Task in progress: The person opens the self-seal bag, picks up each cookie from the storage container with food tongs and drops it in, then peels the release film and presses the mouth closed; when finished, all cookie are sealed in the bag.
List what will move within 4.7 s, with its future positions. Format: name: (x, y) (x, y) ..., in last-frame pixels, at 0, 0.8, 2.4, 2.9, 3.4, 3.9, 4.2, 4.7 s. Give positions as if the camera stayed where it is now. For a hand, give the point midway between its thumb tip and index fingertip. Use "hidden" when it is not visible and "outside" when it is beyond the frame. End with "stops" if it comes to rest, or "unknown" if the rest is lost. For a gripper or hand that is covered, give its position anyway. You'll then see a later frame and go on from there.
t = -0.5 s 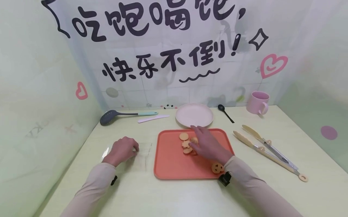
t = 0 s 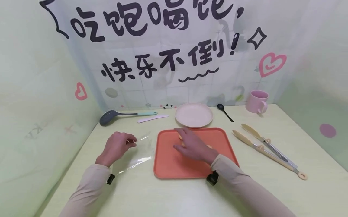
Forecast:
clear self-seal plastic bag: (134, 154) (138, 148) (137, 145) (143, 139) (143, 145) (164, 147) (161, 147) (153, 146)
left hand: (136, 145) (144, 141) (138, 130) (135, 128) (124, 151) (151, 138) (150, 136) (145, 137)
right hand: (174, 138) (153, 134) (148, 142) (153, 134) (159, 131) (162, 132) (162, 135) (177, 149)

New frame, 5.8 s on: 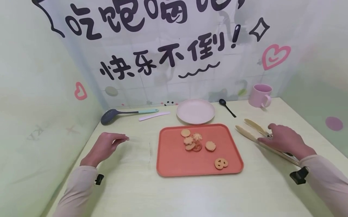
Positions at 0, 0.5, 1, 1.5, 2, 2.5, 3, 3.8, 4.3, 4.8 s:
beige and steel food tongs: (269, 142) (268, 139) (247, 142) (243, 142) (221, 139) (187, 144) (173, 145) (157, 146) (171, 144) (205, 140)
round scalloped cookie: (210, 146) (210, 146) (210, 146) (210, 145) (187, 142) (158, 148) (146, 149) (132, 149) (128, 151) (128, 151)
right hand: (265, 135) (264, 138) (242, 145) (239, 144) (216, 142) (184, 146) (170, 147) (152, 148) (167, 146) (201, 143)

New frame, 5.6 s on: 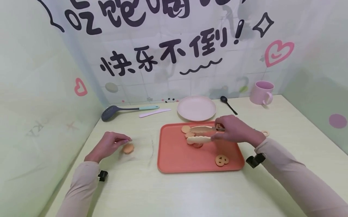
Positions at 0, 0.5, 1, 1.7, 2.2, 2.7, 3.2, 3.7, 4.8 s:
beige and steel food tongs: (219, 133) (216, 132) (213, 130) (193, 139) (171, 144) (163, 145) (171, 144) (207, 139) (216, 139)
flower-shaped cookie: (190, 135) (189, 135) (189, 134) (164, 143) (146, 148) (140, 148) stops
right hand: (216, 136) (215, 134) (212, 133) (189, 141) (168, 146) (160, 145) (167, 145) (203, 142) (215, 142)

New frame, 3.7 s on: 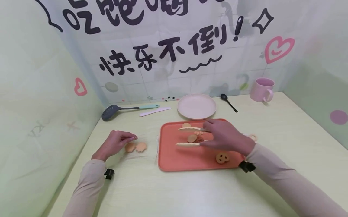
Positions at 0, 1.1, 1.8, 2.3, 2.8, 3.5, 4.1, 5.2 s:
beige and steel food tongs: (207, 137) (217, 137) (196, 139) (177, 142) (168, 143) (156, 143) (161, 145) (229, 142)
round tan cookie: (192, 139) (191, 138) (169, 141) (153, 145) (144, 145) (134, 144) (131, 145) (131, 145)
right hand: (203, 141) (215, 140) (193, 142) (174, 145) (166, 146) (153, 145) (158, 147) (228, 146)

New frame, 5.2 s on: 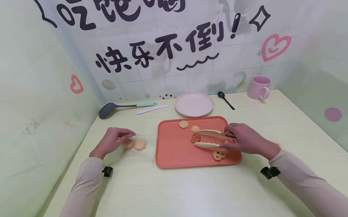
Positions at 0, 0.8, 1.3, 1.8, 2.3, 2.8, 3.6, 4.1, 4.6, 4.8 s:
beige and steel food tongs: (226, 139) (223, 139) (205, 139) (178, 141) (166, 141) (161, 142) (208, 133) (247, 141) (248, 140) (239, 135)
dark brown swirl cookie: (196, 138) (195, 137) (177, 139) (153, 143) (143, 143) (139, 144) stops
pretzel-shaped cookie: (220, 155) (220, 155) (220, 155) (220, 155) (220, 155) (220, 155) (220, 155) (220, 155) (213, 150) (205, 146)
right hand: (225, 143) (220, 143) (202, 144) (174, 145) (164, 146) (159, 145) (205, 136) (240, 145) (244, 143) (233, 139)

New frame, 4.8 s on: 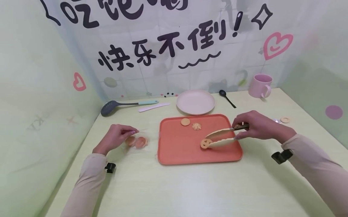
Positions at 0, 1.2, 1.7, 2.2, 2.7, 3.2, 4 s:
beige and steel food tongs: (241, 133) (179, 138) (170, 138) (160, 138) (160, 140) (196, 130) (208, 123)
pretzel-shaped cookie: (207, 143) (151, 143) (142, 141) (135, 138) (132, 141) stops
right hand: (235, 137) (176, 142) (167, 142) (158, 141) (157, 141) (192, 132) (205, 125)

